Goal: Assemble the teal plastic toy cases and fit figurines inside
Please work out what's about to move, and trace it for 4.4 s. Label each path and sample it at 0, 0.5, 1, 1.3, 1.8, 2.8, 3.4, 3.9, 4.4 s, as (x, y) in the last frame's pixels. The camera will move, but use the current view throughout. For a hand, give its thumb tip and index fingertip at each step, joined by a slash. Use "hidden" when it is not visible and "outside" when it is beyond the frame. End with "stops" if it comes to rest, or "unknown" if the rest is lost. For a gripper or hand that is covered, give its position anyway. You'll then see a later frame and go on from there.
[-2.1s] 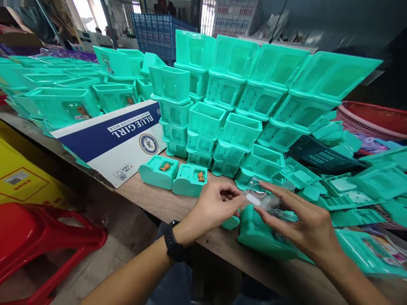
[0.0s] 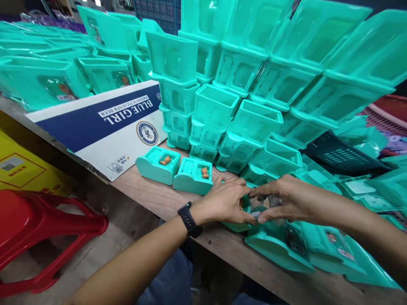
clear plastic covers: (266, 204) (295, 207) (283, 204) (271, 199) (242, 196) (224, 169) (222, 170) (220, 175) (210, 163)
teal toy case with figurine: (193, 176) (193, 176) (193, 176) (193, 176) (193, 176) (204, 179) (204, 180) (204, 180) (204, 184)
teal toy case with figurine: (240, 216) (234, 208) (234, 208) (236, 213) (224, 210) stops
left hand: (256, 223)/(253, 199) (243, 222)/(249, 209) (248, 226)/(246, 210) (247, 206)/(248, 207) (219, 184)/(222, 170) (210, 188)/(217, 166) (209, 187)/(220, 168) (198, 185)/(203, 179) (211, 173)/(206, 169)
right hand: (255, 222)/(245, 206) (281, 185)/(276, 193) (277, 174)/(271, 186) (266, 172)/(260, 180) (227, 187)/(222, 167) (213, 176)/(212, 160) (212, 175)/(209, 160) (209, 163)/(208, 163) (217, 141)/(201, 150)

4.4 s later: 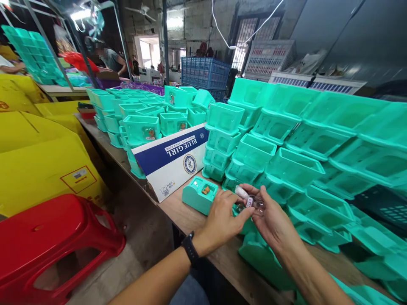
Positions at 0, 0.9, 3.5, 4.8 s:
clear plastic covers: (251, 201) (228, 191) (227, 180) (283, 246)
teal toy case with figurine: (200, 194) (209, 194) (210, 198) (200, 198)
teal toy case with figurine: (261, 258) hidden hidden (272, 266)
left hand: (252, 211)/(247, 206) (219, 202)/(217, 185) (216, 209)/(209, 190) (232, 210)/(226, 192)
right hand: (259, 182)/(239, 187) (216, 192)/(219, 181) (215, 192)/(214, 181) (269, 254)/(267, 237)

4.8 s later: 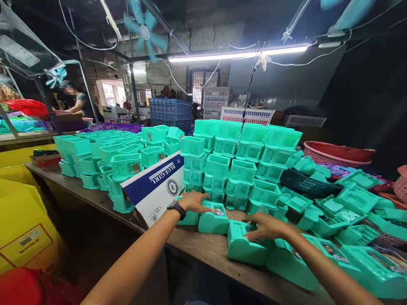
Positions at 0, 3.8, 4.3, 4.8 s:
clear plastic covers: (252, 227) (266, 213) hidden hidden
teal toy case with figurine: (247, 242) (243, 218) hidden hidden
left hand: (213, 213)/(207, 201) (192, 213)/(193, 212) (184, 185)/(188, 180) (197, 214)/(193, 214)
right hand: (245, 236)/(242, 225) (255, 226)/(247, 221) unknown

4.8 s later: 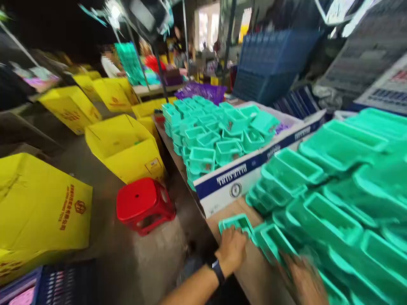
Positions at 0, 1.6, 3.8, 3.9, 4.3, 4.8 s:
teal toy case with figurine: (235, 227) (246, 237) (152, 99) (158, 97) (170, 101) (169, 105)
teal toy case with figurine: hidden outside hidden (215, 106) (204, 97) (200, 101)
left hand: (253, 247)/(248, 240) (239, 237)/(243, 243) (162, 105)/(160, 108) (168, 101)/(166, 103) (180, 106)/(178, 103) (179, 110)/(179, 108)
right hand: (270, 252)/(275, 248) outside unknown

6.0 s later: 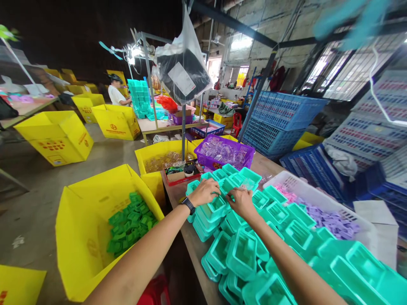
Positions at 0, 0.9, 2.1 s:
left hand: (219, 197)/(219, 197) (277, 260)/(283, 260) unknown
right hand: (223, 197)/(227, 197) outside unknown

